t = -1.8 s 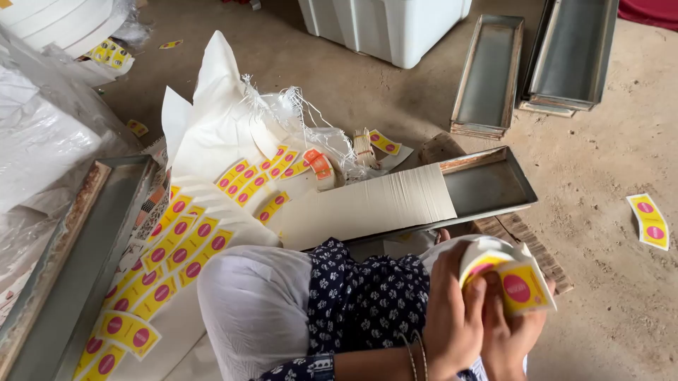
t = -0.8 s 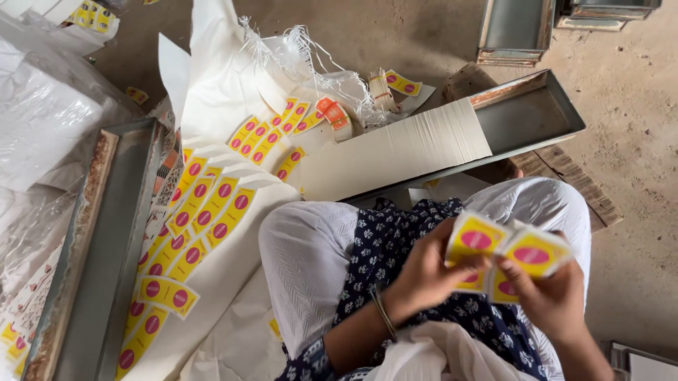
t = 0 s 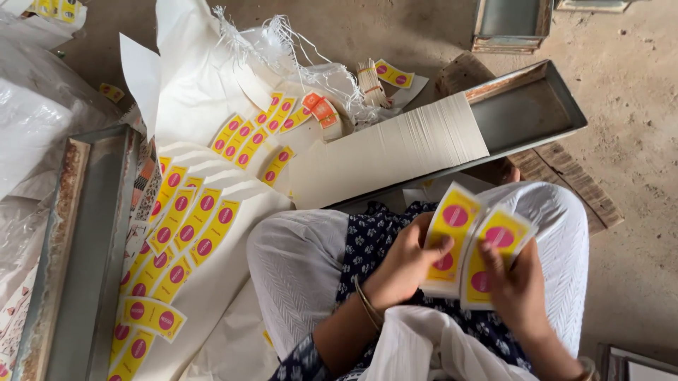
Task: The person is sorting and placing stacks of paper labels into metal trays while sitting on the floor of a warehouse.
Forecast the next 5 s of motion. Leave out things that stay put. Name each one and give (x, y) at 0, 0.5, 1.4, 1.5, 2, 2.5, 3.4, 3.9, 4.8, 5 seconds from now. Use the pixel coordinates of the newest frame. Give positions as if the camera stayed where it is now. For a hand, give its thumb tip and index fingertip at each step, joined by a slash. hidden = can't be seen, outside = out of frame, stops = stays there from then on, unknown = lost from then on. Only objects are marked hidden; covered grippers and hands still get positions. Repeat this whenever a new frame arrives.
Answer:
stack of yellow and pink paper labels: (475, 247) (469, 227) (522, 248) (523, 251) (521, 247) (528, 248) (504, 256) (524, 232) (520, 242) (539, 239)
left hand: (454, 238)/(458, 229) (411, 211)/(410, 196) (472, 255)/(500, 205) (472, 252)/(513, 214) (434, 226)/(457, 190) (499, 263)/(479, 183) (480, 257)/(524, 223) (496, 228)/(535, 186) (551, 231)/(534, 163) (561, 233)/(547, 198)
right hand: (487, 248)/(492, 238) (545, 228)/(536, 218) (609, 308)/(667, 228) (524, 306)/(632, 231) (530, 280)/(562, 232) (540, 286)/(575, 239) (609, 279)/(639, 227) (526, 268)/(569, 201) (512, 269)/(544, 221) (517, 252)/(565, 219)

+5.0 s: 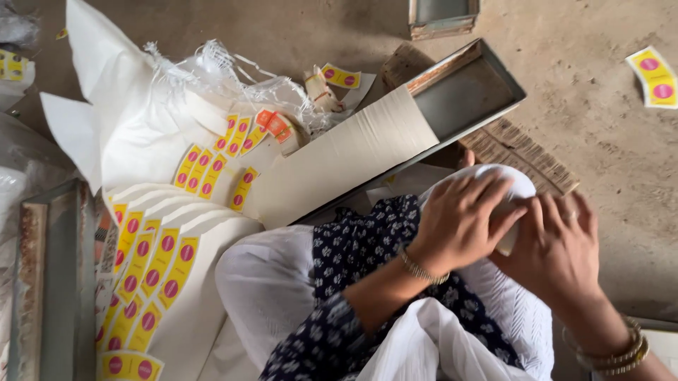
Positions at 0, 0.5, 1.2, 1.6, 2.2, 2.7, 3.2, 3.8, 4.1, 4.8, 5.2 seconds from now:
stack of yellow and pink paper labels: (502, 225) (498, 235) (488, 230) (498, 237) (501, 240) (499, 238) (494, 234) (452, 95) (452, 105) (441, 114) (439, 113)
left hand: (518, 218)/(502, 185) (487, 216)/(477, 213) (421, 222)/(433, 183) (485, 222)/(465, 166) (513, 226)/(496, 195) (444, 228)/(433, 162) (467, 250)/(477, 197) (367, 178)/(357, 145) (373, 180)/(371, 151) (445, 150)/(418, 116) (446, 146)/(419, 106)
right hand: (486, 241)/(524, 202) (483, 253)/(516, 218) (479, 253)/(508, 203) (481, 260)/(504, 209) (490, 259)/(527, 220) (496, 264)/(541, 223) (509, 266)/(521, 217) (441, 107)/(475, 94) (441, 114)/(474, 104) (440, 92)/(453, 83) (436, 111)/(442, 91)

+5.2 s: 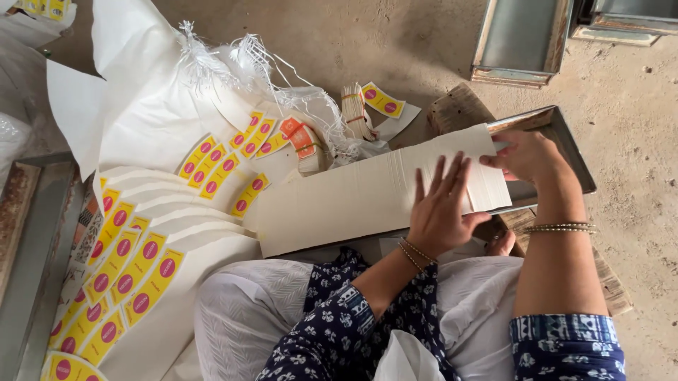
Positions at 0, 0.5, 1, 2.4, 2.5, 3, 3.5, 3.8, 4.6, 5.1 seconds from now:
left hand: (484, 214)/(464, 161) (490, 241)/(478, 180) (474, 212)/(449, 160) (359, 216)/(345, 193) (345, 210)/(337, 198) (344, 209)/(333, 206) (331, 223)/(330, 225) (186, 210)/(165, 209) (212, 211)/(175, 199) (212, 214)/(174, 203)
right hand: (482, 162)/(495, 139) (494, 147)/(515, 128) (487, 163)/(492, 138) unknown

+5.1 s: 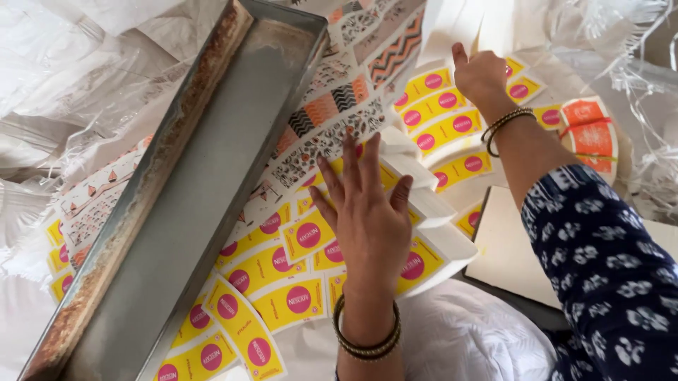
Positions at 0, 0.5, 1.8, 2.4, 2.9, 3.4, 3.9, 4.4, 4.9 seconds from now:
stack of yellow and pink paper labels: (417, 88) (417, 88) (383, 89) (384, 80) (386, 74) (385, 63) (441, 25) (569, 265) outside
left hand: (408, 176)/(369, 135) (412, 170)/(379, 132) (404, 75)/(424, 76) (389, 83)/(421, 75) (368, 79)/(404, 56) (407, 118)/(444, 54) (362, 219)/(355, 174) (363, 244)/(357, 206) outside
right hand: (454, 43)/(467, 73) (436, 54)/(454, 59) (429, 90)/(442, 63) (432, 81)/(441, 67) (396, 95)/(432, 37) (378, 86)/(398, 67) (445, 33)/(445, 33) (581, 272)/(596, 240) outside

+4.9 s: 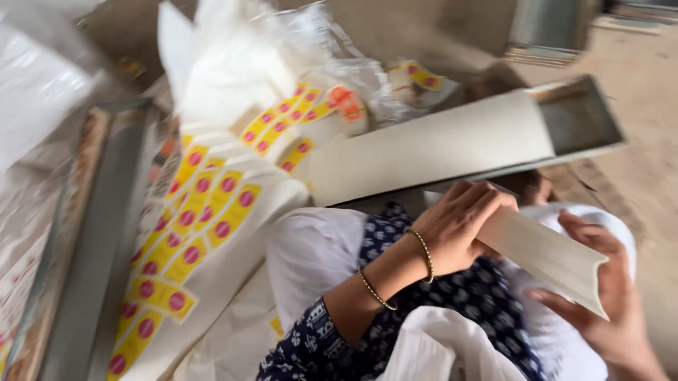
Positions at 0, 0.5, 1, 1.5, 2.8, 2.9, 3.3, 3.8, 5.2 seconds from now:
stack of yellow and pink paper labels: (530, 249) (551, 244) (568, 255) (573, 265) (567, 271) (558, 265) (565, 258) (571, 262) (577, 281)
left hand: (496, 255)/(511, 208) (551, 243)/(570, 199) (502, 229)/(537, 192) (613, 268)/(604, 206) (527, 258)/(565, 236) (532, 256)/(572, 234) (507, 236)/(526, 200) (541, 251)/(565, 198) (591, 300)/(616, 235)
right hand: (526, 292)/(583, 236) (539, 271)/(586, 228) (542, 282)/(597, 249) (547, 287)/(587, 247) (535, 280)/(595, 252) (537, 272)/(600, 247) (545, 279)/(592, 242) (537, 278)/(586, 244) (546, 301)/(587, 251)

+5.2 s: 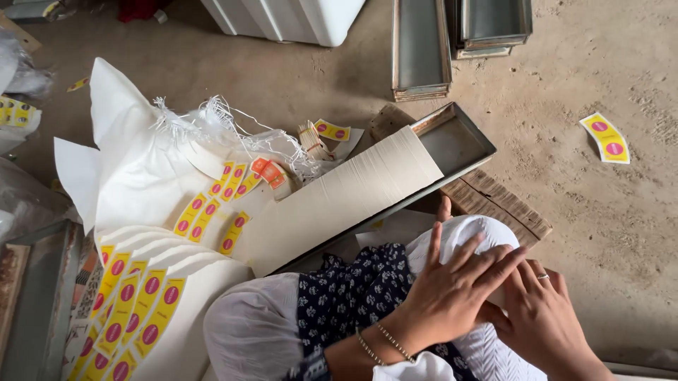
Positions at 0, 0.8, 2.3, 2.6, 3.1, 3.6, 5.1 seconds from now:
stack of yellow and pink paper labels: (496, 286) (460, 259) (473, 271) (474, 260) (473, 243) (445, 135) (435, 148)
left hand: (503, 303)/(502, 239) (422, 269)/(420, 213) (477, 297)/(466, 218) (430, 254)/(453, 229) (422, 263)/(404, 187) (353, 227)/(332, 193) (464, 173)/(439, 134)
right hand: (486, 309)/(502, 253) (458, 281)/(482, 235) (466, 288)/(492, 245) (470, 284)/(496, 241) (473, 268)/(482, 225) (438, 145)/(460, 132) (452, 123)/(464, 117)

